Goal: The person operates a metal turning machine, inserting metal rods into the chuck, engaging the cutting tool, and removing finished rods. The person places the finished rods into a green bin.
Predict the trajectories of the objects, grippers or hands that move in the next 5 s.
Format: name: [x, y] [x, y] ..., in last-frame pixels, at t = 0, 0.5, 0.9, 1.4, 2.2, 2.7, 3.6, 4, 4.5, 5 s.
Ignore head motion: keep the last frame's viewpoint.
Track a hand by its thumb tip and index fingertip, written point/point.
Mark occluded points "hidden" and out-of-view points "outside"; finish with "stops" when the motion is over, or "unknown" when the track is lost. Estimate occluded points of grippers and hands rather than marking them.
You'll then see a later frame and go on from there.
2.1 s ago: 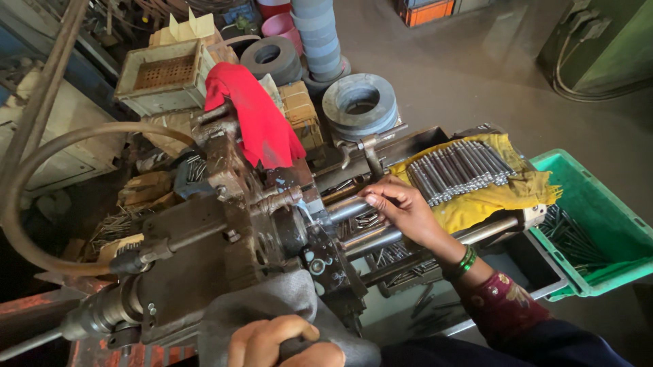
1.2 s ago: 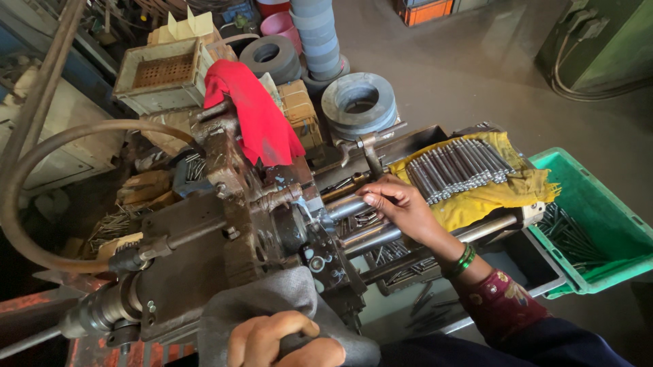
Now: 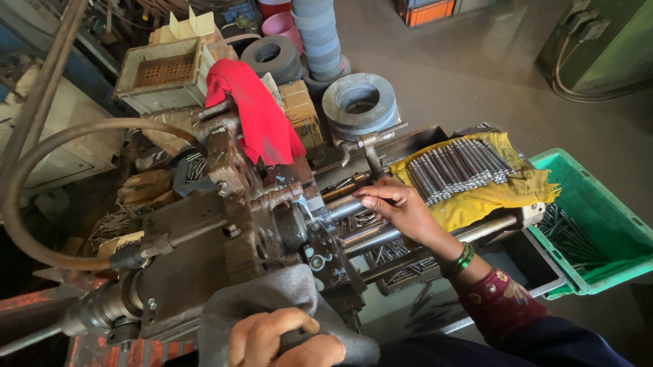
thin steel rod: [354, 199] [355, 197] [355, 197] [314, 220] [312, 220] [312, 222] [340, 205] [315, 220] [338, 212] [321, 220]
left hand: [340, 357]/[327, 364] [341, 353]/[329, 361] [340, 366]/[332, 363] outside [337, 354]/[324, 357] [339, 356]/[328, 362] [340, 356]/[330, 361] [341, 359]/[333, 353] outside outside/[328, 364]
right hand: [364, 204]/[356, 194] [366, 199]/[360, 187] [361, 199]/[362, 192] [317, 219]/[325, 218] [314, 220]/[319, 217] [314, 224]/[315, 220] [347, 204]/[353, 209] [320, 219]/[329, 222] [358, 199]/[347, 201] [340, 221]/[324, 214]

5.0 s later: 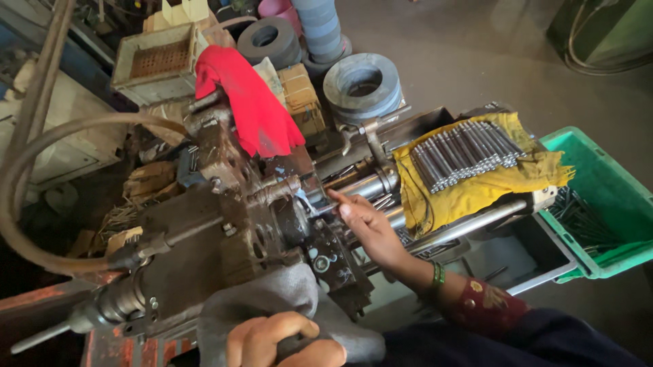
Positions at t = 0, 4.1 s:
thin steel rod: [323, 209] [307, 212]
right hand: [342, 210]/[327, 203] [341, 223]/[308, 201]

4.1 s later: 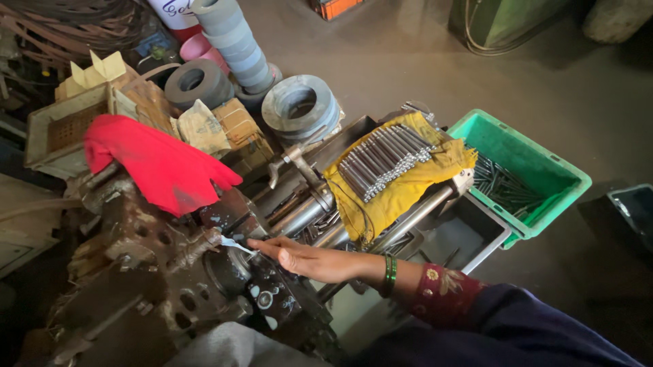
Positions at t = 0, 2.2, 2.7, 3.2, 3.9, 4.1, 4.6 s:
right hand: [284, 256]/[252, 240] [400, 117]/[411, 113] [402, 115]/[415, 107] stops

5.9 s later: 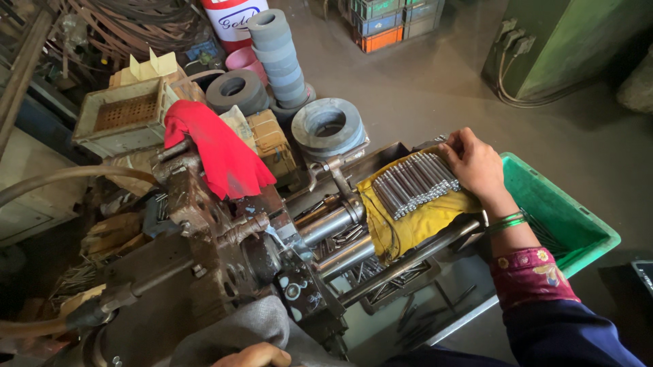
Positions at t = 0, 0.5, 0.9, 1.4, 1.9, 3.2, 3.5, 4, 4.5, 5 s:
thin steel rod: hidden hidden hidden hidden hidden [448, 143] [427, 158] [297, 235] [281, 247] [311, 237]
left hand: [291, 351]/[283, 362] [289, 348]/[283, 358] [288, 342]/[283, 354] [288, 339]/[284, 351] [288, 338]/[284, 350] [284, 345]/[283, 358] [297, 356]/outside outside outside outside
right hand: [440, 147]/[454, 143] [441, 148]/[453, 143] [440, 148]/[452, 143] [440, 150]/[453, 145] [441, 149]/[453, 145] [449, 145]/[454, 140] [425, 164]/[425, 155] [306, 236]/[307, 230] [286, 246]/[293, 245] [323, 220]/[317, 219]

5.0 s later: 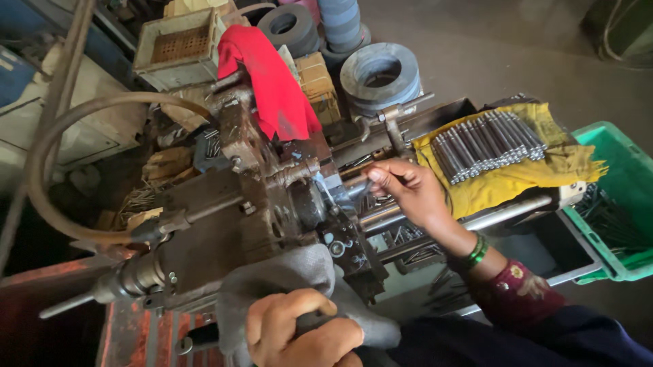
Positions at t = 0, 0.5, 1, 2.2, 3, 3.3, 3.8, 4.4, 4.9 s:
thin steel rod: [359, 191] [339, 194] [328, 200] stops
left hand: [350, 336]/[351, 330] [355, 348]/[345, 343] unknown
right hand: [374, 175]/[367, 173] [360, 185]/[349, 182] [358, 202]/[328, 186] [362, 206]/[332, 190] [367, 204]/[335, 190] [366, 206]/[335, 191] [366, 207]/[335, 192] [367, 212]/[335, 192] [366, 216]/[336, 193]

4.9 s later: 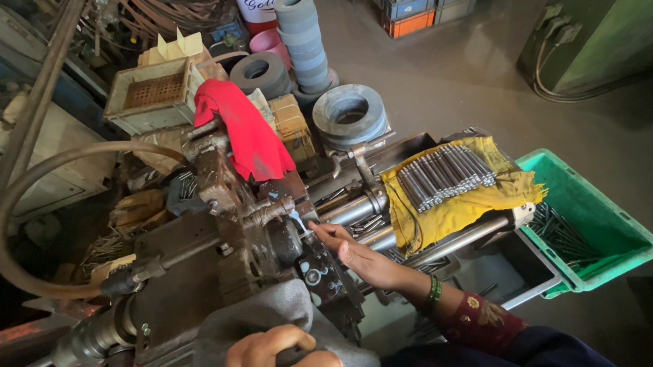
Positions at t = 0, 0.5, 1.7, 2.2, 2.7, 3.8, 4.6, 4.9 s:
thin steel rod: hidden hidden hidden hidden hidden [413, 169] [336, 217] [334, 219]
right hand: [342, 248]/[313, 228] [343, 250]/[314, 229] [344, 250]/[313, 230] [345, 251]/[313, 230] [345, 248]/[317, 222] [411, 165]/[413, 157] [347, 218]/[344, 212] [346, 220]/[342, 212]

